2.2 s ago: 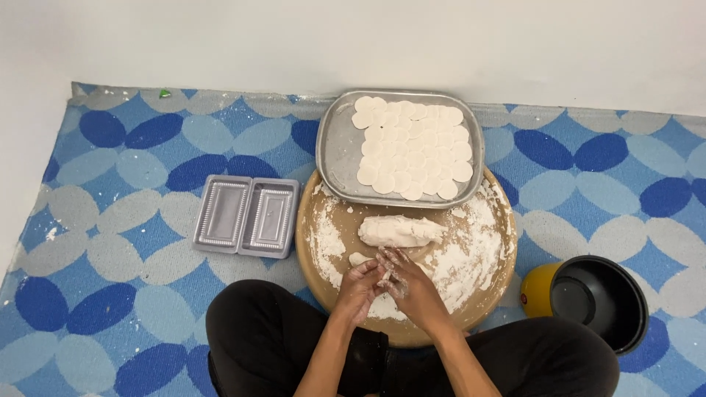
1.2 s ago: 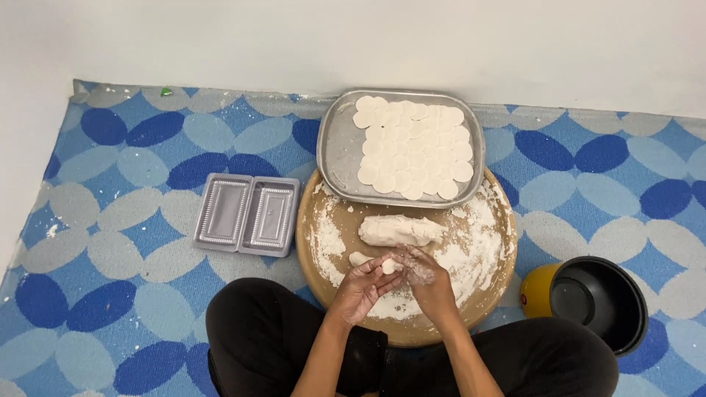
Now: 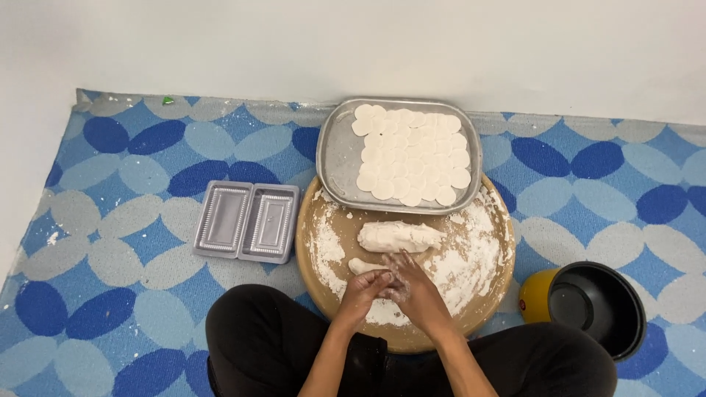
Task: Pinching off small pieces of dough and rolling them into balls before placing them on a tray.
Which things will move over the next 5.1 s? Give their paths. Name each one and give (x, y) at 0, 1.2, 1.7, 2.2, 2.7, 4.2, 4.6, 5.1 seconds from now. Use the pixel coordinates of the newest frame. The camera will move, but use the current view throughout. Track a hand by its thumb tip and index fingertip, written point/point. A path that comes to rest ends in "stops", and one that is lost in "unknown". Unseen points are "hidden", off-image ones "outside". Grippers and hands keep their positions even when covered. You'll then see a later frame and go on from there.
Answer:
small piece of white dough: hidden (376, 273) (361, 275) (368, 287) hidden hidden hidden hidden
left hand: (391, 280)/(396, 275) (378, 265)/(382, 260) (357, 259)/(370, 252) (376, 277)/(370, 243) (350, 250)/(377, 232) (360, 249)/(406, 229) (360, 258)/(401, 237) (349, 259)/(403, 240)
right hand: (386, 291)/(385, 260) (412, 260)/(405, 242) (416, 260)/(398, 251) (418, 258)/(404, 251) (388, 250)/(386, 213) (368, 246)/(397, 192) (341, 295)/(351, 234) (369, 255)/(390, 211)

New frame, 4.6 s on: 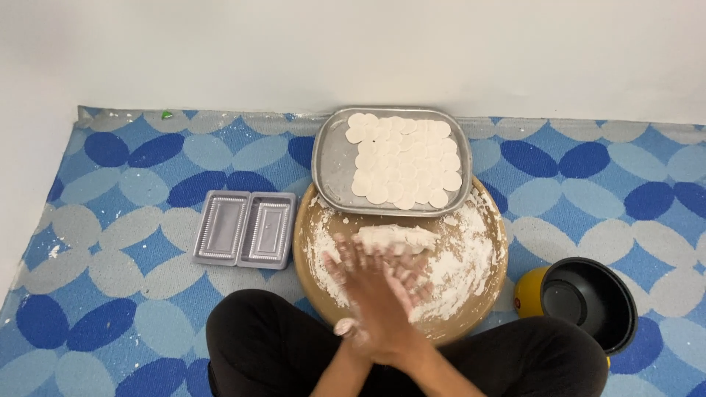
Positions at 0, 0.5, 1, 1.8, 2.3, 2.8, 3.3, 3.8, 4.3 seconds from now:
left hand: (356, 262)/(396, 241) (345, 263)/(398, 243) (335, 272)/(381, 255) (348, 277)/(396, 268) (349, 272)/(386, 243) (342, 269)/(404, 266) (341, 270)/(388, 255) (333, 266)/(384, 250) (355, 287)/(364, 260)
right hand: (338, 294)/(347, 236) (364, 257)/(383, 214) (362, 277)/(372, 237) (354, 270)/(373, 227) (348, 295)/(348, 245) (383, 260)/(385, 208) (355, 263)/(371, 218) (370, 254)/(375, 208) (348, 260)/(373, 210)

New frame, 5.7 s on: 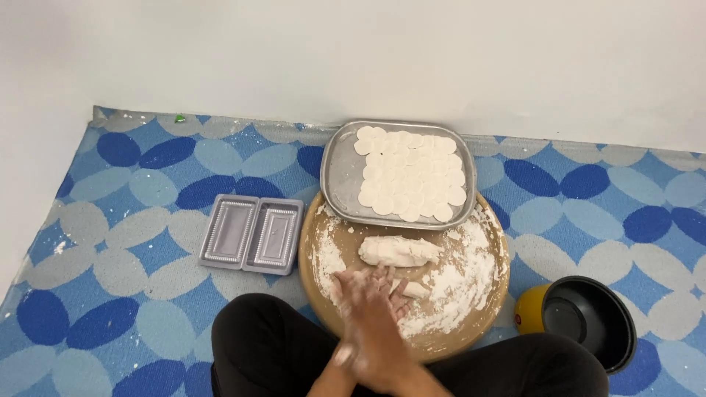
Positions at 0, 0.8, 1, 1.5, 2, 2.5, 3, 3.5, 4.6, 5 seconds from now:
left hand: (339, 276)/(388, 260) (339, 285)/(381, 261) (332, 276)/(382, 255) (357, 264)/(399, 262) (382, 276)/(383, 266) (386, 286)/(383, 272) stops
right hand: (345, 327)/(345, 276) (354, 272)/(361, 233) (338, 328)/(335, 274) (388, 306)/(378, 279) (388, 293)/(393, 270) (394, 288)/(394, 275) (395, 289)/(392, 276) (392, 286)/(390, 276) (388, 290)/(393, 275) (393, 285)/(394, 277)

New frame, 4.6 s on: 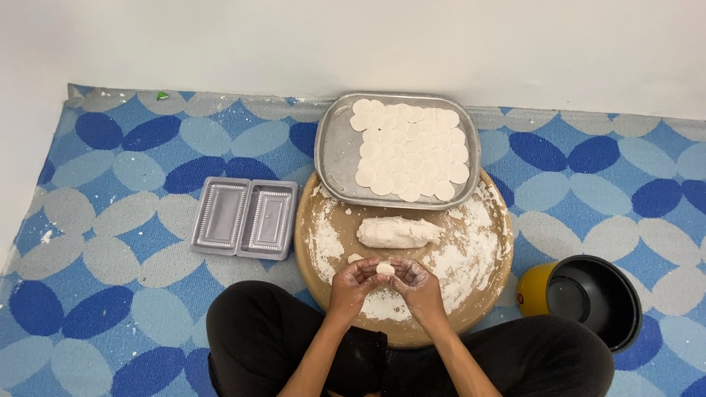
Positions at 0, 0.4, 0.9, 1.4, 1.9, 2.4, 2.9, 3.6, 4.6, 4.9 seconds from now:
left hand: (383, 279)/(377, 260) (385, 279)/(378, 262) (392, 285)/(376, 257) (381, 275)/(377, 267) (385, 280)/(384, 273) (386, 283)/(381, 267) (378, 274)/(378, 271) (385, 278)/(378, 263) (379, 277)/(371, 256) (384, 280)/(383, 272)

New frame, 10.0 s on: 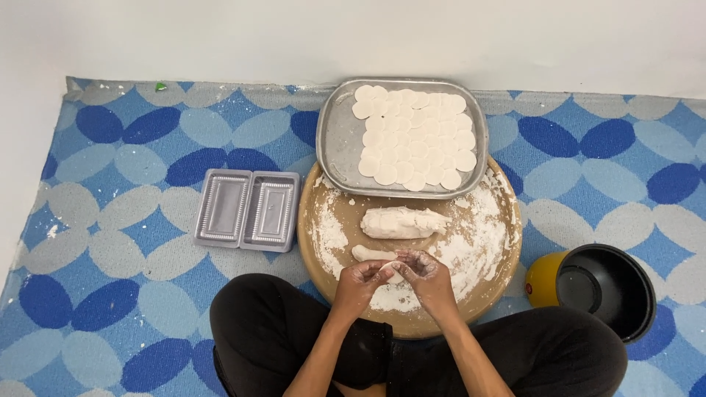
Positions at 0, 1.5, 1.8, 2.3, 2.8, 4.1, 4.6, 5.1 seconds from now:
left hand: (391, 271)/(391, 265) (388, 271)/(386, 261) (383, 267)/(381, 262) (384, 266)/(374, 249) (391, 273)/(386, 264) stops

